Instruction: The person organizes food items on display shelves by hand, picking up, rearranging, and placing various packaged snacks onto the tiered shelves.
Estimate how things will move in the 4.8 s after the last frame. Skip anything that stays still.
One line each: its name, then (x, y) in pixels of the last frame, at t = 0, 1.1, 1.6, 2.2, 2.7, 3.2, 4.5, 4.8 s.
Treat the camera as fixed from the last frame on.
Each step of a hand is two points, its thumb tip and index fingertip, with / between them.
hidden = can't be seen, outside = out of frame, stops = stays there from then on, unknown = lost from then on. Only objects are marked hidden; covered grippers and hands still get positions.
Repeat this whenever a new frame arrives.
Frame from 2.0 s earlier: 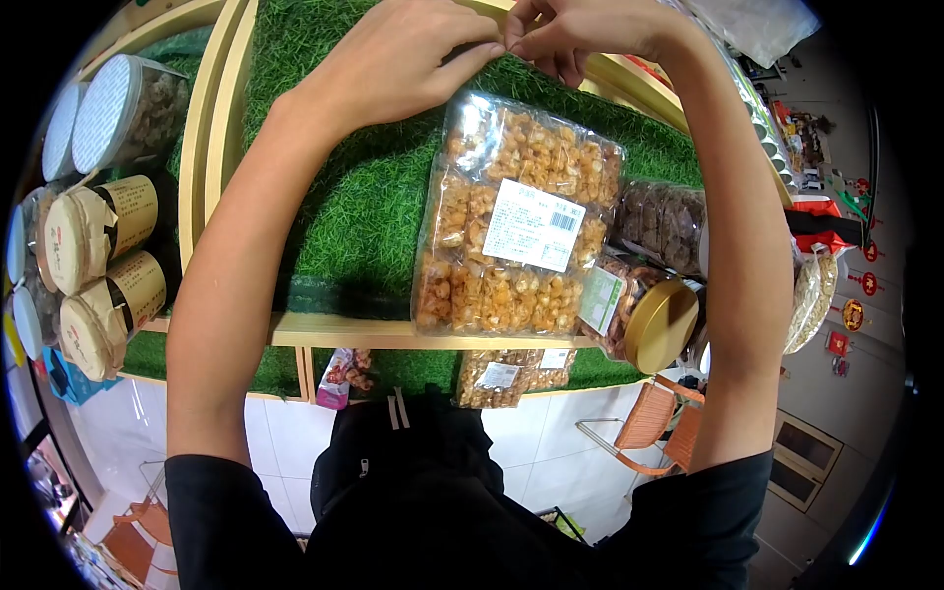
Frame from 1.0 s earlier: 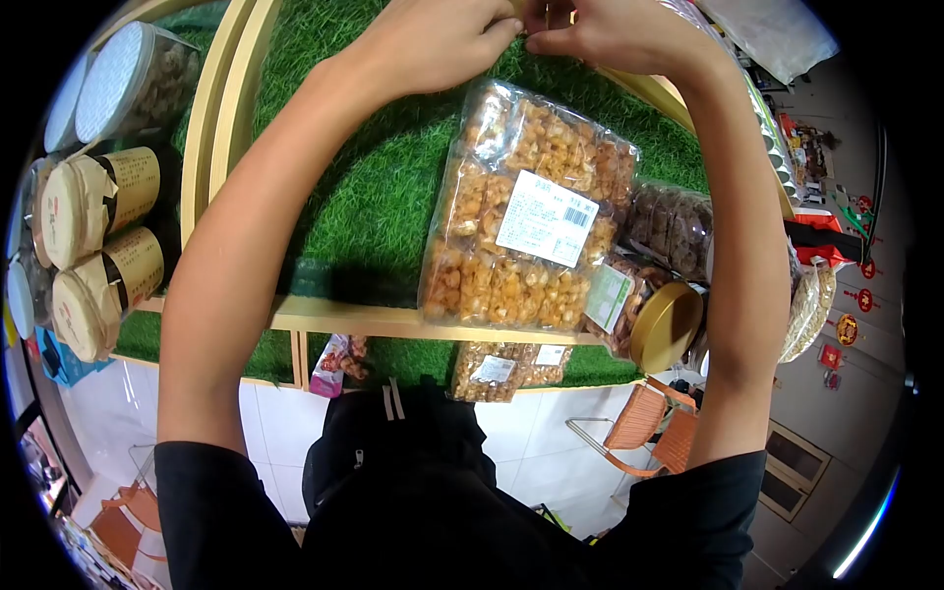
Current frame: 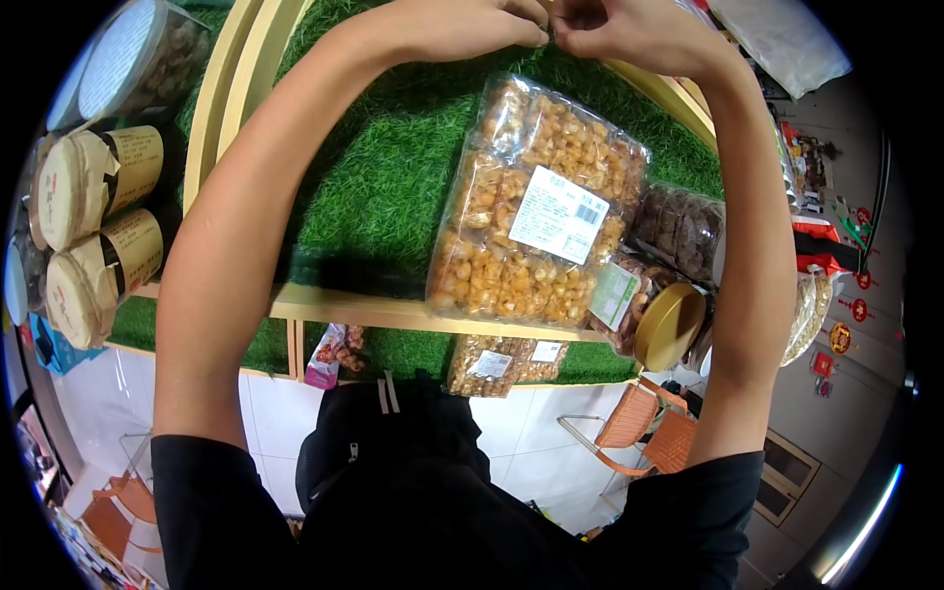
clear pack of golden pastry with white label: (540, 205) (540, 205) (540, 205) (540, 205) (540, 205) (537, 209) (445, 361) (462, 382)
left hand: (541, 34)/(544, 42) (537, 34)/(546, 42) (534, 28)/(540, 36) (543, 30)/(541, 20) (553, 57)/(554, 39) (545, 49)/(558, 39) (434, 423)/(423, 382) (442, 469)/(434, 398)
right hand: (578, 40)/(583, 36) (573, 48)/(574, 44) (574, 40)/(575, 33) (556, 36)/(568, 28) unknown

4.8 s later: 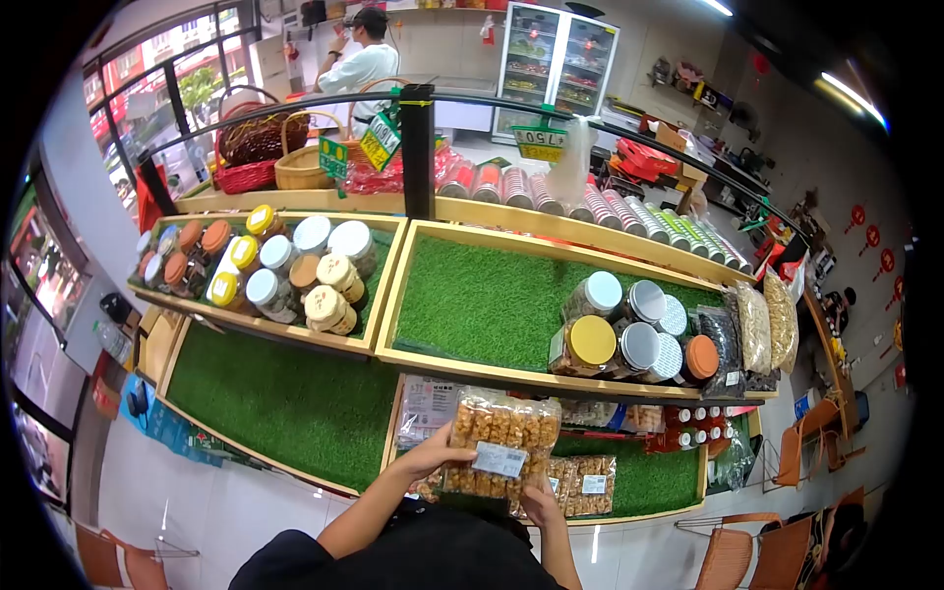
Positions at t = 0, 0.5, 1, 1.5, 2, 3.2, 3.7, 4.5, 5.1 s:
clear pack of golden pastry with white label: (501, 447) (492, 478) (516, 509) (558, 502) (592, 480) (593, 476) (601, 482) (521, 327) (517, 320)
left hand: (476, 451)/(475, 418) (475, 485)/(465, 463) (502, 511)/(485, 490) (562, 516)/(558, 521) (579, 505)/(566, 492) (596, 512)/(576, 511) (587, 533)/(557, 494) (505, 392)/(472, 350) (486, 369)/(476, 330)
right hand: (520, 490)/(525, 460) (513, 483)/(510, 476) (538, 510)/(551, 505) (589, 511)/(599, 500) (600, 492)/(616, 474) (601, 489)/(612, 472) (618, 507)/(632, 477) (547, 385)/(559, 338) (570, 492)/(568, 483)

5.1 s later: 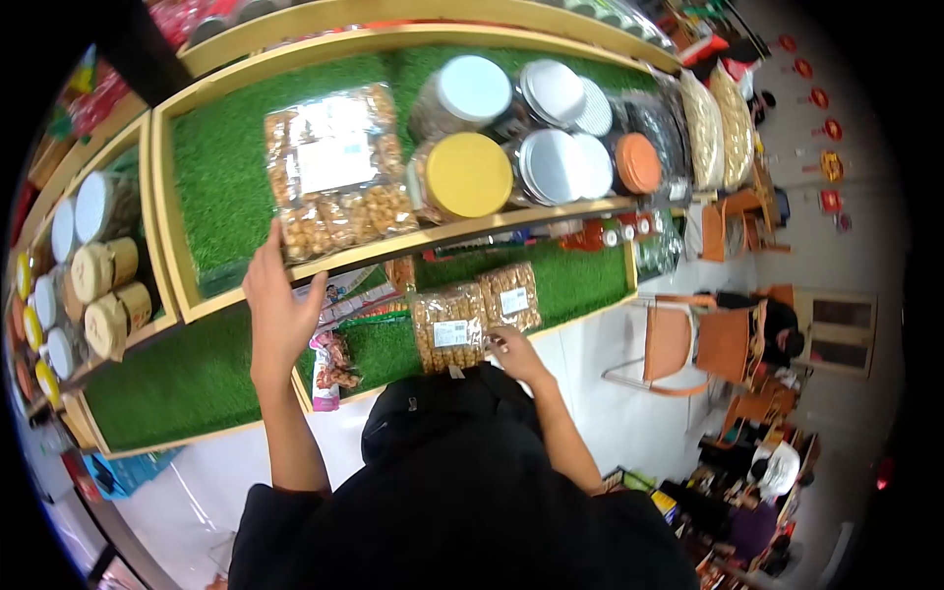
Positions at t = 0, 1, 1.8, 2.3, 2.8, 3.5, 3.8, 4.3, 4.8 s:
clear pack of golden pastry with white label: (450, 327) (450, 330) (327, 395) (180, 267) (204, 210) (219, 207) stops
left hand: (319, 272)/(279, 223) (440, 383)/(420, 372) (270, 445)/(268, 446) (159, 360)/(146, 355) (192, 305)/(182, 299) (227, 137)/(218, 143) (254, 159)/(228, 134) (338, 262)/(294, 242) (488, 341)/(466, 329)
right hand: (493, 343)/(487, 331) (479, 359)/(480, 327) (407, 396)/(403, 361) (293, 262)/(295, 212) (301, 293)/(283, 267) (492, 345)/(492, 341) (502, 353)/(506, 346) (531, 309)/(540, 299) (533, 308)/(536, 296)

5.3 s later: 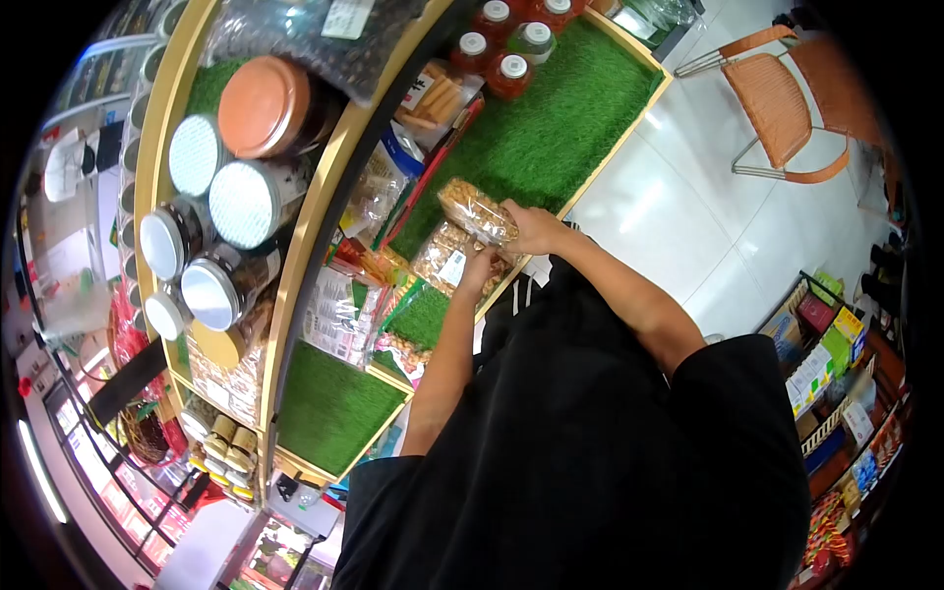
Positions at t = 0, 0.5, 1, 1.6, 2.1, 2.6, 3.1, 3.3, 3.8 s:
clear pack of golden pastry with white label: (479, 215) (408, 304) (250, 415) (212, 372) stops
clear pack of golden pastry with white label: (450, 261) (450, 261) (450, 261) (450, 261) (450, 261) (458, 267) (449, 306) (438, 335) (343, 420)
left hand: (495, 245)/(478, 233) (412, 327)/(421, 298) (257, 439)/(251, 414) (233, 398)/(207, 392) (325, 387)/(316, 378) (466, 294)/(459, 291) (435, 325)/(446, 322) (431, 353)/(446, 346) (345, 455)/(344, 439)
right hand: (508, 249)/(505, 207) (449, 354)/(430, 297) (287, 434)/(244, 398) (438, 332)/(431, 295) (493, 272)/(496, 244) (491, 263)/(495, 240) (467, 296)/(485, 277) (476, 338)/(467, 309) (415, 435)/(388, 392)

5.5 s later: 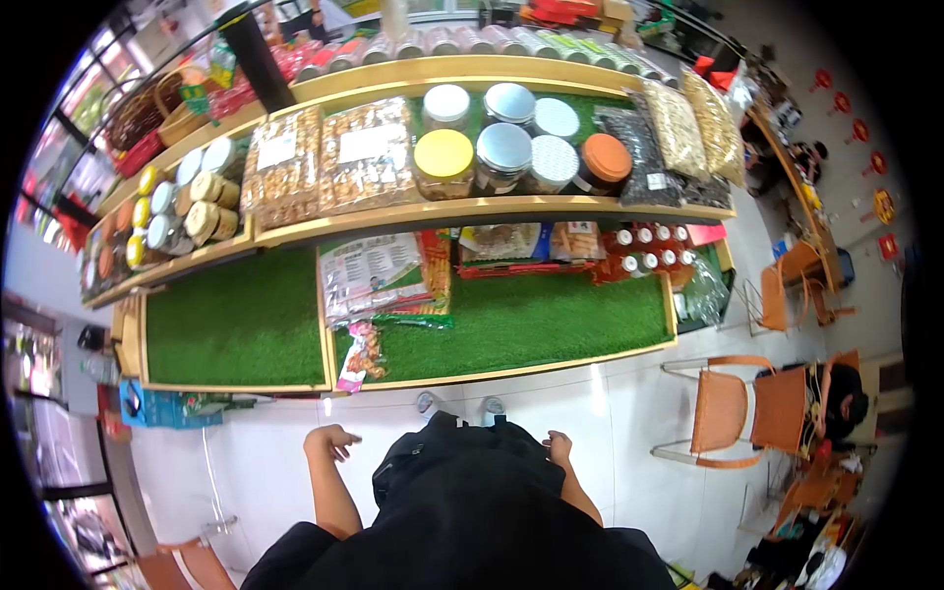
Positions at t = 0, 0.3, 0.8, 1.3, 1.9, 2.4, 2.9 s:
left hand: (350, 418)/(340, 415) (268, 414)/(256, 396) unknown
right hand: (552, 432)/(547, 428) (528, 420)/(524, 421) (479, 395)/(478, 395) (413, 426)/(416, 425) (343, 434)/(345, 434) (301, 425)/(307, 426) (224, 376)/(224, 374)

